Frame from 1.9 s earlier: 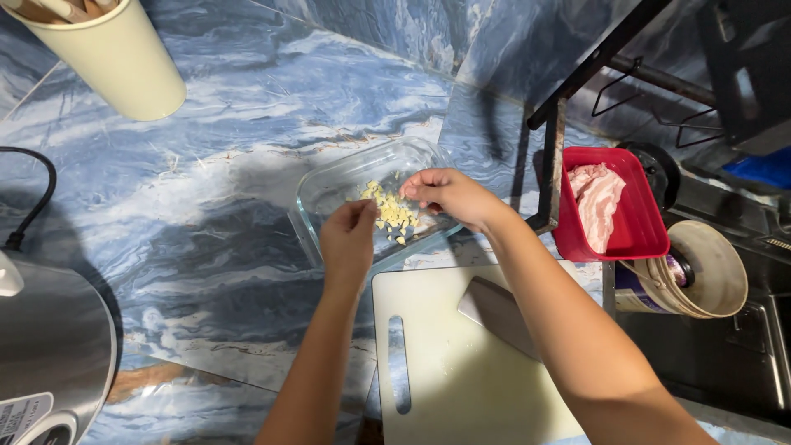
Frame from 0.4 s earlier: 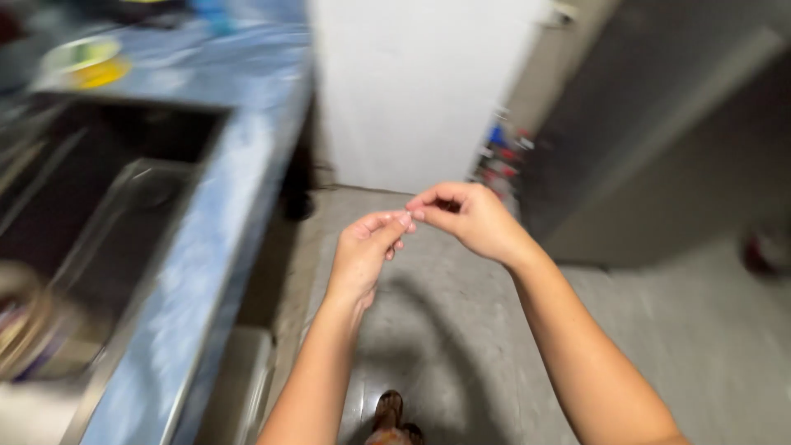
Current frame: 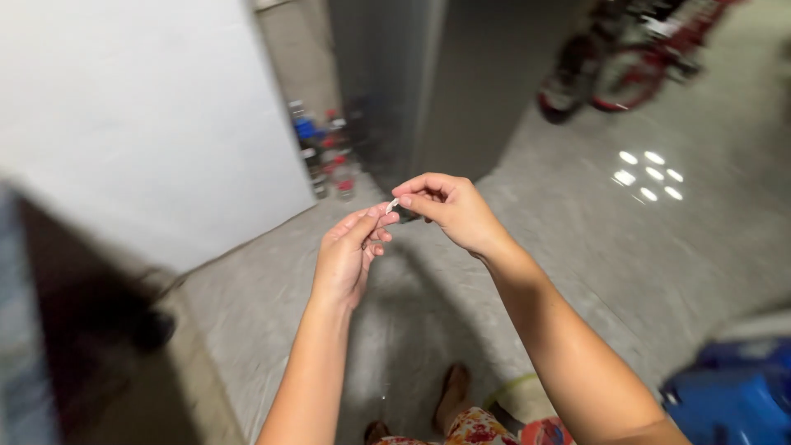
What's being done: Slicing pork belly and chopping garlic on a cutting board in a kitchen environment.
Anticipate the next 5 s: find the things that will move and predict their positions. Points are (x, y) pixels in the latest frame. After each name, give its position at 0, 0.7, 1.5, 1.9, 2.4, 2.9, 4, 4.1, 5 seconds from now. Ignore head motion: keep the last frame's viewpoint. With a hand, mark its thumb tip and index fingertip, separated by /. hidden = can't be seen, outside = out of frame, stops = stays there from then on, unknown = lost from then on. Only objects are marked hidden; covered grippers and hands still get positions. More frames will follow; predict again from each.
small white garlic peel scrap: (392, 205) (556, 60) (503, 29) hidden hidden hidden hidden hidden hidden
left hand: (372, 209)/(387, 205) (537, 69)/(544, 72) (504, 79)/(500, 72) (502, 91)/(499, 87) (520, 83)/(516, 78) (573, 56)/(568, 50) outside outside unknown
right hand: (403, 197)/(396, 193) (572, 56)/(562, 57) (512, 28)/(505, 26) (477, 62)/(478, 57) (530, 42)/(523, 33) (593, 35)/(588, 30) outside outside unknown

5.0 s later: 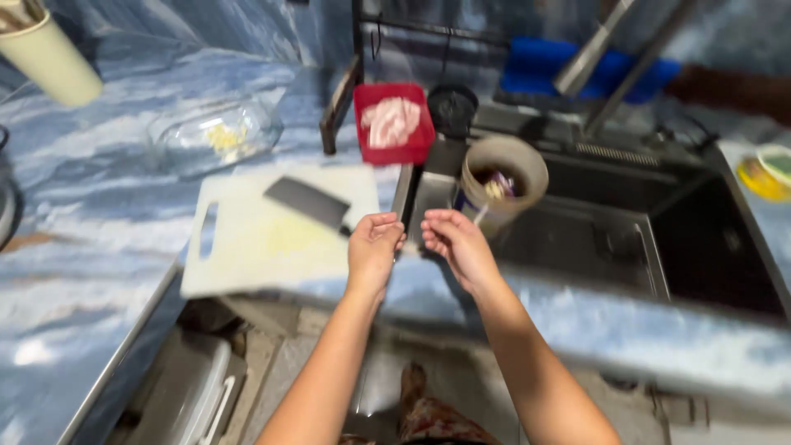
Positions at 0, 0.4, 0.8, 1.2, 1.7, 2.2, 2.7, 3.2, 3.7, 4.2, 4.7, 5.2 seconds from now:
long pork belly strip: (393, 121) (386, 115) (390, 123) (380, 102) (375, 101) (362, 109) (310, 142) (262, 191) (267, 191) (250, 188) stops
shorter folded pork belly piece: hidden hidden hidden hidden (358, 125) (358, 125) (358, 125) (358, 125) (358, 125) (356, 123) (362, 97) (373, 86)
small pork scraps: hidden hidden hidden hidden hidden hidden (341, 121) (341, 121) (341, 121) (341, 121) (341, 121) (358, 134)
left hand: (397, 225)/(393, 217) (379, 144)/(378, 136) (385, 137)/(376, 130) (379, 77)/(368, 76) (374, 76)/(364, 79) (349, 98)/(341, 105) (288, 150)/(289, 151) (236, 218)/(235, 206) (242, 204)/(244, 193) (281, 180)/(283, 174) (318, 140)/(318, 129) (371, 140)/(367, 135)
right hand: (438, 220)/(430, 214) (431, 193)/(424, 191) (448, 180)/(441, 178) (421, 137)/(422, 134) (388, 117)/(393, 111) (398, 114)/(394, 116) (357, 151)/(356, 154) (326, 205)/(304, 193) (334, 164)/(322, 158) (355, 162)/(347, 143) (376, 102)/(376, 90) (387, 92)/(388, 83)

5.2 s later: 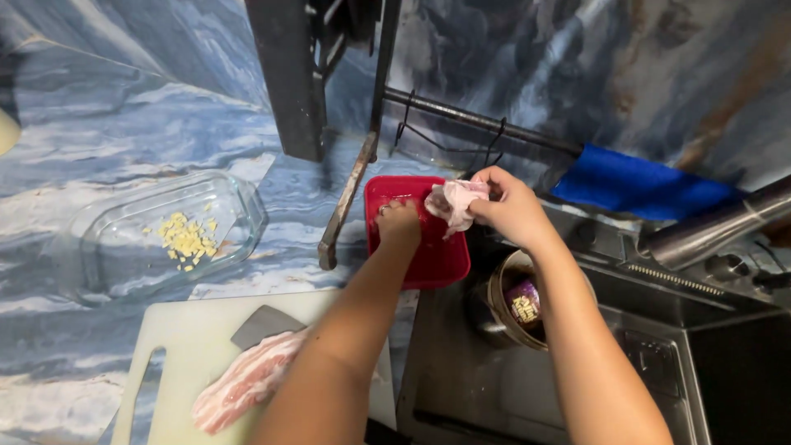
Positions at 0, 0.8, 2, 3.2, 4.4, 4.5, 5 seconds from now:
cleaver with black handle: (266, 326) (266, 326) (266, 326) (266, 326) (412, 384) (421, 382) (386, 377)
long pork belly strip: (266, 367) (266, 367) (266, 367) (284, 360) (280, 343) (288, 340) (296, 344)
shorter folded pork belly piece: (456, 203) (418, 235) (432, 240) stops
small pork scraps: (395, 206) hidden (298, 419) (294, 442) outside stops
left hand: (411, 216)/(405, 205) (412, 206)/(407, 197) (276, 416)/(276, 394) (263, 379)/(242, 362) (279, 344)/(259, 340) (300, 344)/(275, 333) (279, 340)/(262, 329)
right hand: (470, 205)/(471, 189) (423, 247)/(414, 217) (330, 380)/(329, 367) (325, 405)/(340, 384) outside/(473, 421) outside/(483, 434) outside/(439, 438)

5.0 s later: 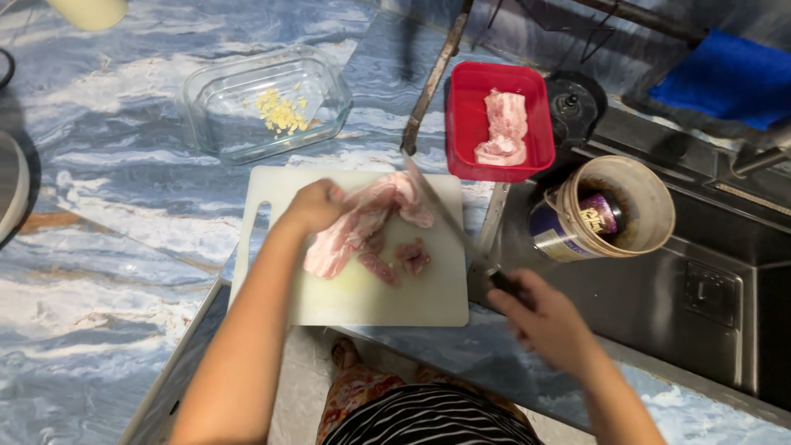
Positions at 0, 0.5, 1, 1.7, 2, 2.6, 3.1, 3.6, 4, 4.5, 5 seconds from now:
cleaver with black handle: (455, 231) (410, 292) (426, 285) (459, 255) (497, 251) (572, 278) (590, 264) (580, 268) (499, 256) (477, 256) (449, 266)
long pork belly strip: (365, 218) (361, 209) (361, 213) (366, 212) (339, 220) (339, 220) (339, 220) (339, 220) (369, 217) (344, 220) (344, 220)
shorter folded pork belly piece: (503, 127) (503, 127) (503, 127) (503, 127) (503, 127) (504, 122) (525, 96) (492, 134) stops
small pork scraps: (397, 261) (397, 261) (418, 244) (411, 252) (410, 255) (410, 255) (410, 255) (410, 255) (410, 255) (416, 253) (403, 257)
left hand: (354, 207)/(338, 198) (329, 249)/(309, 240) (323, 238)/(300, 219) (337, 229)/(327, 216) (421, 154)/(427, 150) (505, 123)/(500, 120) (526, 101)/(529, 84) (492, 132)/(484, 122) (383, 198)/(363, 192) (411, 268)/(404, 251) (385, 263)/(384, 238)
right hand: (497, 298)/(496, 288) (460, 337)/(453, 343) (477, 329)/(477, 338) (483, 314)/(474, 311) (515, 314)/(502, 311) (577, 362)/(574, 351) (596, 335)/(586, 329) (591, 336)/(577, 331) (525, 313)/(511, 306) (509, 310)/(496, 304) (485, 319)/(470, 314)

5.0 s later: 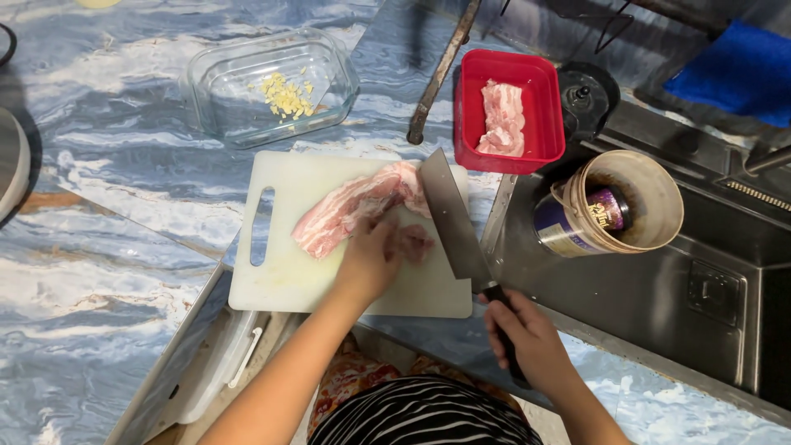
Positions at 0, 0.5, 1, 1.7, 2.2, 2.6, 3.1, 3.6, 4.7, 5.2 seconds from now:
cleaver with black handle: (466, 250) (441, 259) (495, 229) (577, 263) (526, 240) (405, 238) (353, 235) (350, 233) (324, 203) (326, 207)
long pork belly strip: (358, 205) (358, 205) (358, 205) (358, 205) (404, 178) (368, 200) (349, 195) (334, 186) (328, 169) (338, 171)
small pork scraps: (412, 242) (407, 246) (419, 242) (465, 97) (487, 106) stops
left hand: (394, 248)/(394, 223) (364, 253)/(371, 235) (425, 266)/(419, 233) (503, 110)/(497, 88) (375, 177)/(364, 171) (325, 229)/(309, 222) (309, 220)/(304, 217) (312, 219)/(303, 208) (324, 217)/(311, 205) (324, 218)/(309, 208)
right hand: (496, 305)/(479, 300) (469, 309)/(455, 307) (518, 286)/(502, 280) (588, 325)/(572, 313) (556, 295)/(537, 287) (450, 289)/(436, 266) (395, 278)/(391, 258) (388, 275)/(389, 257) (357, 238)/(360, 231) (361, 241)/(372, 239)

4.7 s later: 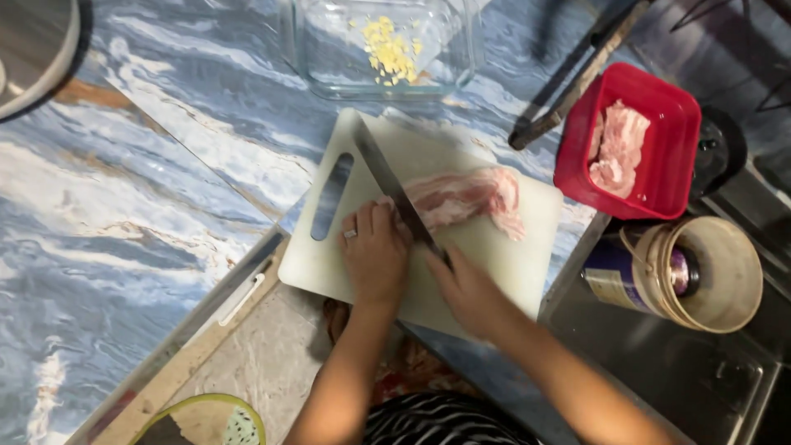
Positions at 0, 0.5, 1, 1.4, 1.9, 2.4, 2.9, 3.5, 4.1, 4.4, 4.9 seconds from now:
cleaver with black handle: (403, 208) (403, 213) (449, 267) (521, 275) (622, 281) (537, 291) (514, 275) (501, 259) (495, 240) stops
long pork belly strip: (452, 199) (460, 202) (480, 209) (478, 218) (618, 252) (525, 255) (539, 255) (538, 246) (540, 240) (532, 235) (530, 228)
left hand: (397, 221)/(388, 204) (395, 222)/(383, 206) (383, 209)/(376, 204) (439, 202)/(412, 193) (583, 197)/(551, 185) (452, 256)/(437, 234) (472, 272)/(458, 240) (471, 272)/(461, 247) (476, 266)/(457, 237) (474, 263)/(455, 237) (475, 257)/(458, 233)
right hand: (433, 262)/(432, 249) (435, 266)/(441, 261) (482, 326)/(487, 326) (554, 338)/(535, 328) (643, 347)/(623, 336) (572, 360)/(568, 317) (552, 331)/(543, 302) (539, 312)/(531, 284) (530, 292)/(526, 268) stops

